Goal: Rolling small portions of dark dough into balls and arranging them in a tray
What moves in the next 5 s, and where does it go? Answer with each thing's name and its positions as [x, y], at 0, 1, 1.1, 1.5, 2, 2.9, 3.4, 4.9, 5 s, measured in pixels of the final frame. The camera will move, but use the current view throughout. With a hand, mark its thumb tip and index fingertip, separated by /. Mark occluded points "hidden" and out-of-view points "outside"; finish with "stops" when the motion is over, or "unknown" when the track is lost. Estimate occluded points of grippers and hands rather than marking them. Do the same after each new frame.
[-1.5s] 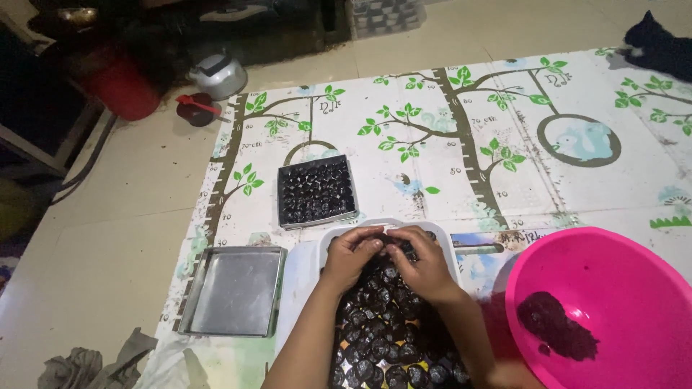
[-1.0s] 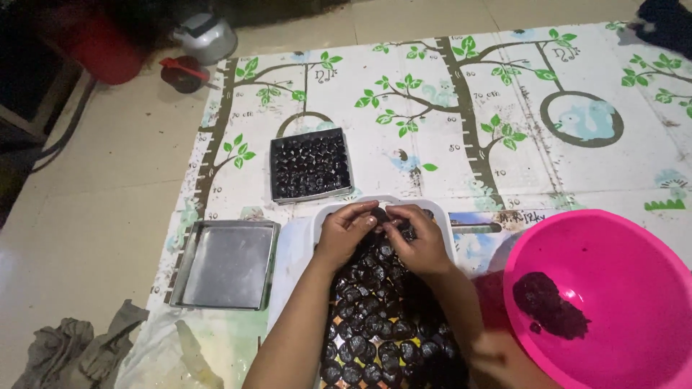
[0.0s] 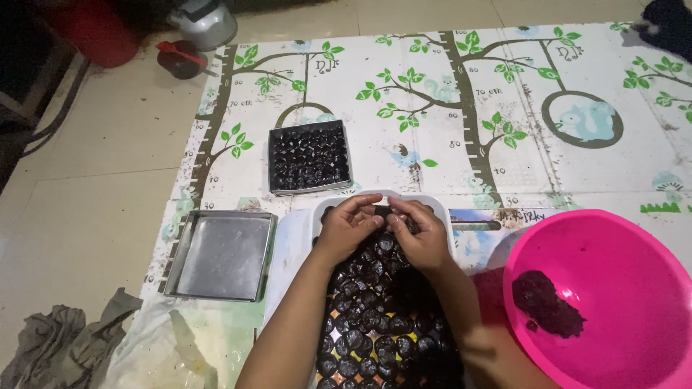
small dark dough ball: [383, 212] [384, 214] [384, 213] [382, 212] [399, 213] hidden hidden hidden hidden
left hand: [379, 221]/[374, 195] [381, 218]/[379, 203] [381, 218]/[378, 201] [375, 214]/[376, 199] [359, 205]/[369, 194] [353, 205]/[366, 196] [354, 203]/[366, 196] stops
right hand: [390, 217]/[389, 200] [387, 222]/[391, 198] [389, 222]/[395, 194] [391, 221]/[393, 196] [405, 217]/[407, 204] [381, 335]/[380, 316] [576, 339]/[559, 296] [558, 325]/[551, 276] [574, 325]/[555, 277]

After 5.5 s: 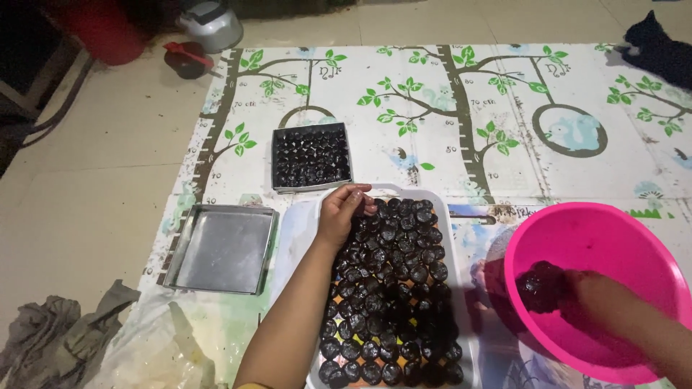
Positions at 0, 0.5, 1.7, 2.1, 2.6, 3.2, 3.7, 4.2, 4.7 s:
left hand: [359, 193]/[368, 188] [356, 192]/[365, 187] [358, 191]/[367, 187] [325, 182]/[280, 169] [323, 186]/[272, 179] [327, 184]/[284, 174] [338, 185]/[309, 163] [345, 186]/[316, 162] [347, 187]/[316, 159]
right hand: [558, 277]/[541, 283] [561, 291]/[549, 296] [569, 267]/[550, 288] [569, 273]/[549, 273] [572, 302]/[566, 281] [570, 293]/[559, 291] [578, 284]/[571, 299] [575, 292]/[570, 262] [574, 277]/[559, 290]

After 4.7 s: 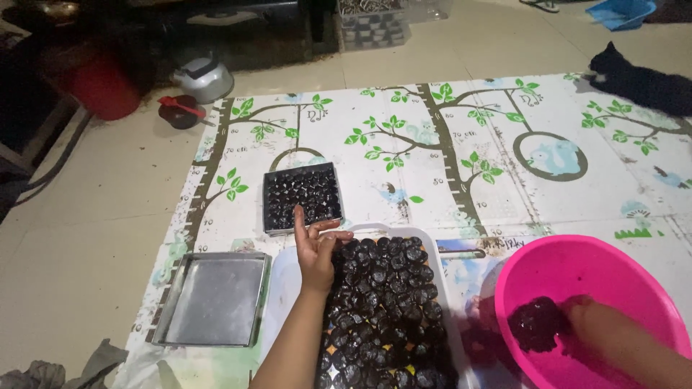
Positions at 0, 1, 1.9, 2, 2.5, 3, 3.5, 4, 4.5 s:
left hand: [330, 235]/[298, 208] [331, 237]/[297, 211] [357, 243]/[373, 231] [357, 244]/[374, 235] [366, 256]/[369, 257] [363, 255]/[370, 250] [368, 260]/[373, 261] [365, 256]/[369, 252] [364, 256]/[368, 241]
right hand: [568, 316]/[555, 330] [586, 323]/[572, 334] [377, 288]/[373, 267] [375, 272]/[365, 246] [365, 269]/[365, 243] [372, 265]/[368, 248] [371, 270]/[365, 247] [371, 269]/[370, 242] [374, 265]/[372, 240]

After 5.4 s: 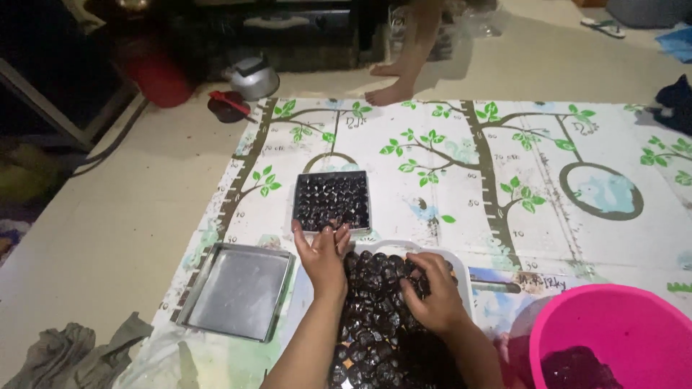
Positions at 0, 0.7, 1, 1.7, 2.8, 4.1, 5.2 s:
left hand: [332, 230]/[304, 218] [385, 258]/[389, 247] [387, 260]/[390, 248] [396, 271]/[395, 261] [396, 274]/[403, 262] [393, 275]/[395, 264] [396, 277]/[401, 263]

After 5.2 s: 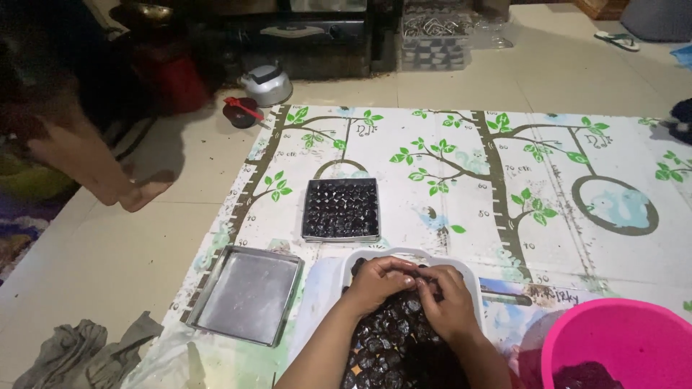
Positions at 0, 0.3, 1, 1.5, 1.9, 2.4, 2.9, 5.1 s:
left hand: [408, 281]/[413, 269] [408, 278]/[413, 269] [407, 275]/[410, 266] [407, 279]/[410, 270] [406, 277]/[410, 267] [405, 274]/[407, 267] [403, 274]/[411, 262] [403, 265]/[408, 255]

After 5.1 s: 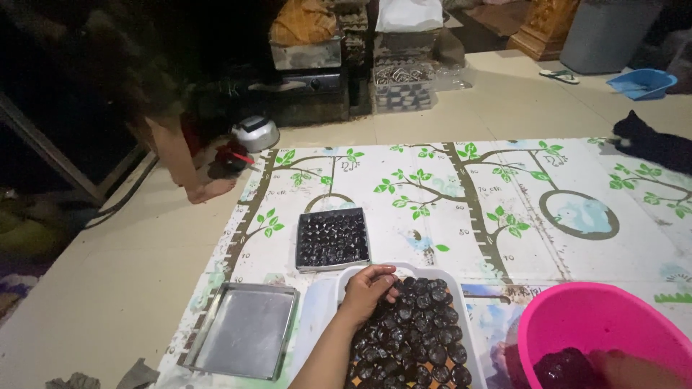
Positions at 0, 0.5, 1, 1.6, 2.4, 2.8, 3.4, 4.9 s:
large lump of dark dough: hidden hidden [565, 371] [565, 371] [565, 371] [565, 371] [570, 383] [582, 385]
left hand: [390, 280]/[394, 271] [389, 281]/[393, 272] [388, 280]/[392, 270] [391, 287]/[398, 270] [403, 298]/[409, 288] [406, 305]/[414, 290] [400, 287]/[405, 283] [375, 310]/[400, 298]

